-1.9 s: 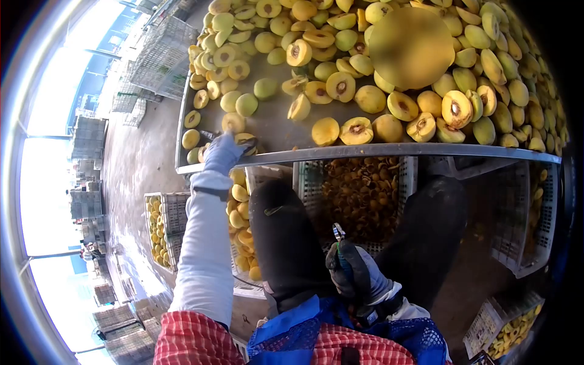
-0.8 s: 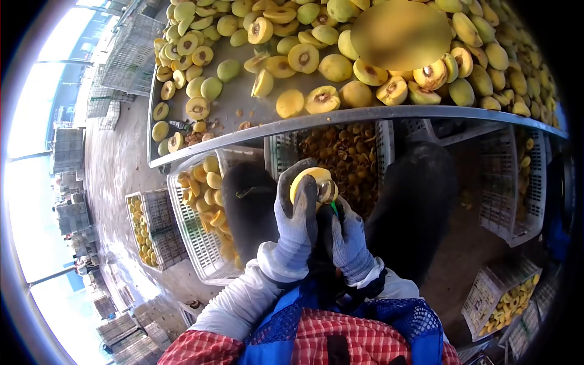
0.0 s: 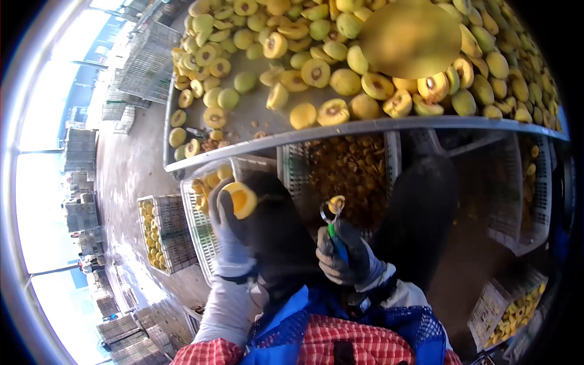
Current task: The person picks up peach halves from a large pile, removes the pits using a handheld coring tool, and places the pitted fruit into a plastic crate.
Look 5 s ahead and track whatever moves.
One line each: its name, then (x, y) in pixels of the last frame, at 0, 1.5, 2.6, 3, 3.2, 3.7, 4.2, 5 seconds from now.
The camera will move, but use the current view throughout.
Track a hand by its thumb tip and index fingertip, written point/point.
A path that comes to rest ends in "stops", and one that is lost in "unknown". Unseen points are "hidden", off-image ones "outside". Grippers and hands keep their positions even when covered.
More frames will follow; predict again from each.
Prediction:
coring tool with green and blue handle: (331, 230) (343, 222) (332, 212) (332, 197) (338, 198) (338, 215) (331, 236) (329, 236)
peach half: (215, 117) (330, 199) hidden hidden hidden hidden hidden hidden
peach half: (228, 98) (228, 98) (257, 97) (292, 156) (313, 181) (325, 194) (329, 212) (273, 214)
left hand: (241, 194)/(239, 184) (325, 192)/(324, 176) (259, 107)/(251, 84) (287, 145)/(296, 130) (296, 173)/(314, 159) (326, 188)/(329, 173) (319, 199)/(337, 199) (254, 212)/(261, 202)
right hand: (344, 219)/(329, 247) (336, 227)/(334, 211) (336, 203)/(322, 228) (337, 192)/(321, 209) (326, 200)/(322, 195) (326, 229)/(324, 217) (339, 223)/(336, 251) (336, 225)/(326, 253)

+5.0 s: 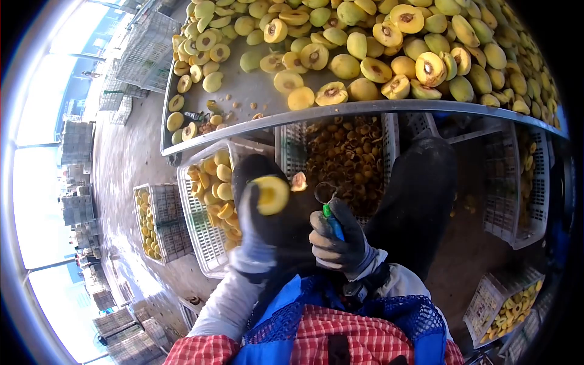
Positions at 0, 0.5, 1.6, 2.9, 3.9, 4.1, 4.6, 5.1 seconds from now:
coring tool with green and blue handle: (328, 213) (337, 191) (349, 176) (337, 207) (306, 234) (312, 219) (318, 194) (313, 177)
peach half: hidden hidden (304, 47) (327, 175) (302, 198) (231, 192) hidden hidden
peach half: hidden hidden hidden (248, 118) (248, 118) (248, 118) (250, 111) (298, 154)
left hand: (250, 190)/(258, 181) (269, 64)/(258, 49) (300, 49)/(287, 34) (342, 179)/(337, 153) (277, 182)/(303, 184) (224, 185)/(223, 173) (255, 106)/(240, 104) (274, 140)/(276, 138)
right hand: (335, 202)/(325, 230) (342, 178)/(327, 202) (347, 170)/(332, 180) (343, 205)/(326, 221) (319, 220)/(306, 246) (321, 209)/(313, 239) (324, 186)/(313, 214) (307, 181)/(307, 175)

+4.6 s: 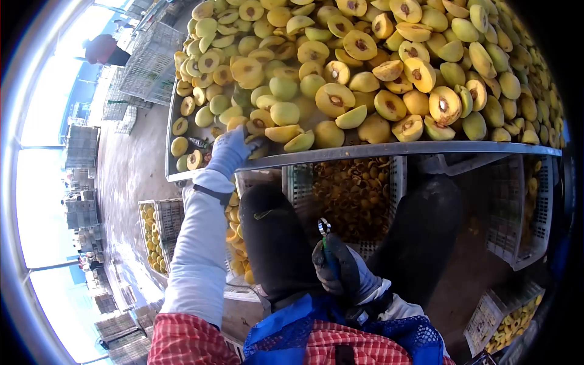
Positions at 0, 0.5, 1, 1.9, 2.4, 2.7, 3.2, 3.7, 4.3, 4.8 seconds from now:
coring tool with green and blue handle: (326, 243) (321, 228) (328, 229) (321, 235) (332, 260) (327, 249) (340, 216) (347, 224) (362, 237) (347, 248)
peach half: (256, 146) (307, 207) hidden hidden hidden hidden hidden hidden hidden hidden
peach half: hidden (239, 126) (239, 126) (311, 218) (327, 235) (215, 227) hidden hidden hidden hidden
peach half: hidden (225, 146) (225, 146) (225, 146) (225, 146) (225, 146) (239, 128) (317, 213) (329, 235) (323, 229)
left hand: (261, 141)/(246, 136) (283, 190)/(285, 187) (233, 147)/(219, 133) (298, 205)/(309, 196) (304, 221)/(320, 216) (222, 216)/(211, 209) (246, 135)/(240, 126) (314, 206)/(322, 194) (334, 231)/(334, 220) (319, 219)/(324, 208)
right hand: (331, 235)/(320, 262) (316, 233)/(315, 225) (324, 230)/(320, 239) (312, 243)/(314, 232) (342, 246)/(331, 277) (337, 239)/(321, 266) (339, 219)/(325, 229) (335, 230)/(342, 219) (345, 243)/(355, 237) (336, 255)/(345, 245)

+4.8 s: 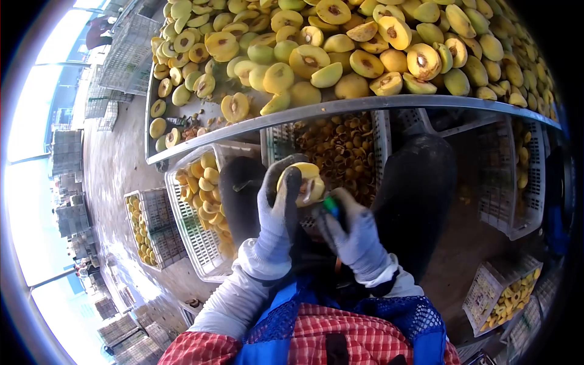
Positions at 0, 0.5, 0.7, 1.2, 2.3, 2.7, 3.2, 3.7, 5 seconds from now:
coring tool with green and blue handle: (329, 204) (328, 209) (331, 210) (321, 224) (337, 164) (325, 194) (318, 216) (326, 222) (318, 194)
peach half: (301, 183) (312, 187) (317, 187) (319, 194) hidden hidden hidden hidden hidden
peach half: (235, 107) (235, 107) (235, 107) (235, 107) (291, 155) (290, 177) (300, 194) (317, 194) hidden
left hand: (295, 170)/(300, 162) (304, 172)/(312, 168) (315, 175)/(320, 170) (318, 185)/(322, 176) (294, 160)/(289, 119) (282, 168)/(293, 164) (291, 187)/(299, 183) (316, 190)/(320, 179) (269, 93)/(252, 69)
right hand: (318, 212)/(327, 201) (318, 217)/(322, 203) (323, 218)/(320, 211) (330, 211)/(319, 241) (319, 177)/(318, 164) (310, 198)/(317, 185) (307, 224)/(311, 205) (332, 224)/(317, 240) (317, 195)/(306, 209)

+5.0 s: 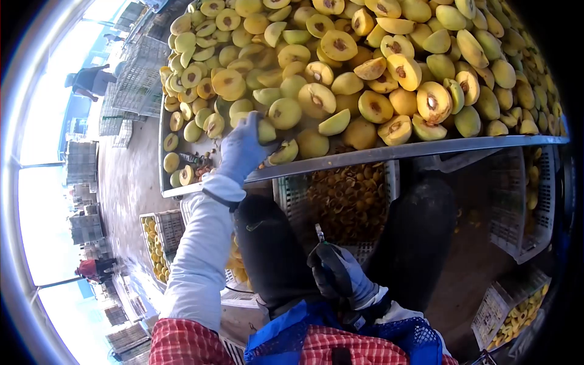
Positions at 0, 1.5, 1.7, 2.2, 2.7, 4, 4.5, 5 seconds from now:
coring tool with green and blue handle: (323, 246) (333, 266) (335, 262) (331, 284) (318, 260) (329, 267) (326, 285) (320, 277)
peach half: (266, 130) (320, 247) (327, 247) (322, 248) hidden hidden hidden hidden
peach half: (284, 152) (284, 152) (284, 152) (284, 152) (284, 152) (310, 249) (324, 257) (263, 248)
left hand: (277, 141)/(259, 116) (317, 248)/(323, 236) (321, 246)/(329, 233) (309, 236)/(324, 233) (260, 169)/(248, 168) (303, 241)/(310, 231) (322, 250)/(330, 243) (259, 248)/(246, 240)
right hand: (323, 248)/(312, 259) (326, 277)/(324, 260) (330, 267)/(322, 263) (343, 267)/(328, 299) (323, 259)/(311, 275) (320, 276)/(328, 265) (335, 272)/(318, 298) (329, 266)/(317, 293)

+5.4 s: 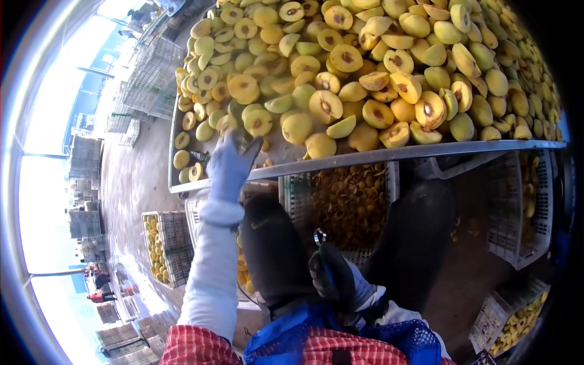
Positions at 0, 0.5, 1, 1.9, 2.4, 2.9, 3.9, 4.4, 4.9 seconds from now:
coring tool with green and blue handle: (323, 253) (352, 213) (334, 247) (323, 277) (324, 259) (343, 236) (341, 248) (336, 272) (326, 253)
peach half: (258, 121) (325, 215) (298, 231) (317, 248) (218, 233) hidden hidden hidden hidden
peach half: (320, 146) (320, 146) (320, 146) (320, 146) (320, 146) (296, 130) (327, 230) (341, 247) hidden
left hand: (257, 145)/(237, 129) (318, 226)/(328, 184) (290, 225)/(296, 210) (318, 243)/(326, 233) (225, 230)/(210, 220) (307, 141)/(282, 118) (326, 229)/(328, 209) (333, 235)/(354, 233) (246, 202)/(235, 191)
right hand: (329, 244)/(317, 266) (343, 217)/(333, 215) (320, 254)/(325, 245) (331, 269)/(318, 291) (331, 252)/(321, 277) (342, 231)/(330, 248) (332, 258)/(329, 240) (345, 262)/(330, 288) (333, 248)/(319, 269)

